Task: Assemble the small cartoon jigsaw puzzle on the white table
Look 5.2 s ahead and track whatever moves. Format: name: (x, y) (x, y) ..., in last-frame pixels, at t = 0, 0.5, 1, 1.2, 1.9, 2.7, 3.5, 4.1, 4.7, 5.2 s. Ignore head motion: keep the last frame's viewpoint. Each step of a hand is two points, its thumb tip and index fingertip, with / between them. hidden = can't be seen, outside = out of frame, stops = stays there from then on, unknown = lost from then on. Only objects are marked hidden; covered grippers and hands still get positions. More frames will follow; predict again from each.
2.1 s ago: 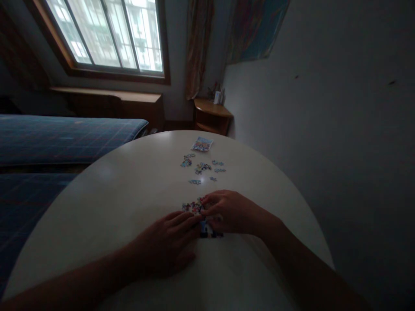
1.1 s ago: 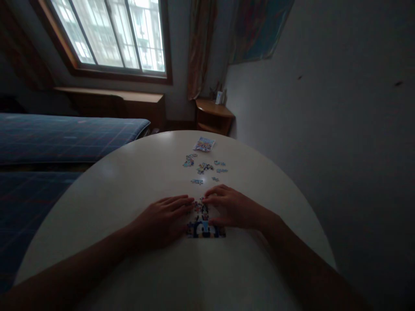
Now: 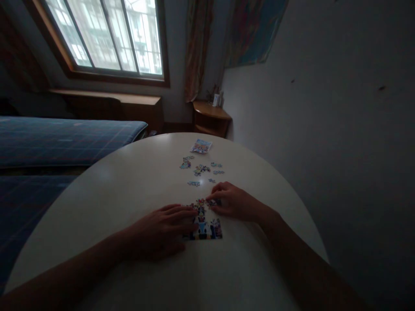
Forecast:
left hand: (181, 246)/(201, 230) (182, 246)/(203, 220) (197, 220)/(205, 205) (196, 221)/(205, 205) stops

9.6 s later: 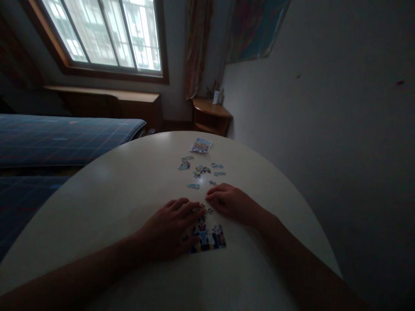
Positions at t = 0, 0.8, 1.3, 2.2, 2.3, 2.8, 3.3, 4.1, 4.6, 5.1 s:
small colorful cluster of puzzle pieces: (211, 208) (210, 209) (210, 209) (211, 209) (211, 209) (211, 208) (214, 207) (219, 206) (216, 207) (215, 209)
right hand: (211, 202)/(205, 202) (211, 206)/(207, 208) (212, 207)/(207, 208) (214, 206)/(209, 209) (214, 206)/(209, 210) (212, 209)/(207, 211) (213, 214)/(207, 213) (222, 214)/(220, 202) (220, 213)/(213, 205) (218, 216)/(213, 206)

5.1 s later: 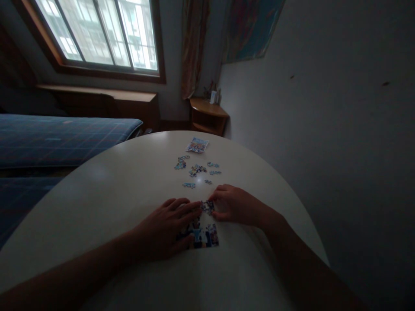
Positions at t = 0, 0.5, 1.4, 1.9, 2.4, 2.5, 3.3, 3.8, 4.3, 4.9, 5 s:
right hand: (214, 214)/(209, 204) (213, 215)/(206, 203) (211, 218)/(210, 203) (210, 219)/(209, 204) (210, 218)/(207, 204) (210, 218)/(206, 207) (210, 215)/(202, 207) (198, 236)/(188, 207) (197, 242)/(186, 210) stops

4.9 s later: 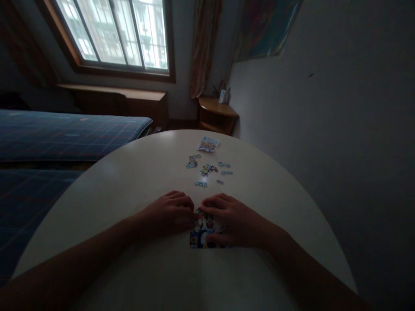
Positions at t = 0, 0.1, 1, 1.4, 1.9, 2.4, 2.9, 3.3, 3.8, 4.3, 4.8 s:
light blue strip of puzzle pieces: (201, 184) (201, 184) (201, 184) (201, 184) (201, 185) (199, 192) (199, 193) (200, 192) stops
light blue puzzle piece: (220, 182) (220, 182) (220, 182) (220, 182) (219, 182) (219, 183) (217, 184) (217, 188) (218, 196) stops
light blue puzzle piece: (230, 174) (230, 174) (230, 174) (230, 174) (230, 174) (230, 174) (230, 174) (230, 174) (230, 174) (229, 180) (227, 188)
left hand: (193, 225)/(198, 220) (192, 225)/(197, 219) (191, 218)/(199, 196) (188, 208)/(196, 191) (191, 204)/(198, 184) (193, 202)/(202, 193) (192, 201)/(203, 194) (193, 198)/(201, 194) (194, 197)/(204, 192) (203, 206)/(218, 198) (193, 193)/(200, 192)
right hand: (209, 242)/(198, 210) (208, 242)/(198, 210) (213, 246)/(201, 203) (216, 209)/(213, 187) (221, 195)/(218, 181) (222, 198)/(214, 189) (223, 190)/(217, 182) (221, 189)/(217, 185) (224, 193)/(218, 188) (231, 185)/(227, 177) (230, 189)/(228, 187)

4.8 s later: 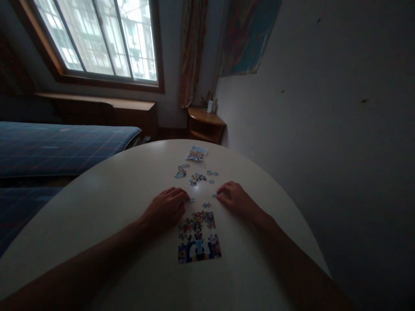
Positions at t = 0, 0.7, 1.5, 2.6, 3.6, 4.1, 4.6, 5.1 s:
light blue puzzle piece: (207, 205) (202, 206) (197, 207) stops
light blue puzzle piece: (215, 196) (200, 202) (205, 205) stops
light blue puzzle piece: (216, 174) (216, 174) (216, 174) (217, 174) (225, 193) (229, 193) stops
left hand: (182, 203)/(189, 202) (180, 207)/(194, 202) (184, 214)/(196, 212) (183, 211)/(194, 203) (184, 214)/(194, 212) stops
right hand: (218, 197)/(217, 194) (203, 201)/(201, 200) (209, 204)/(207, 203) (220, 178)/(214, 173) (224, 201)/(224, 196) (228, 197)/(229, 192) (230, 199)/(229, 197) (229, 200)/(228, 198)

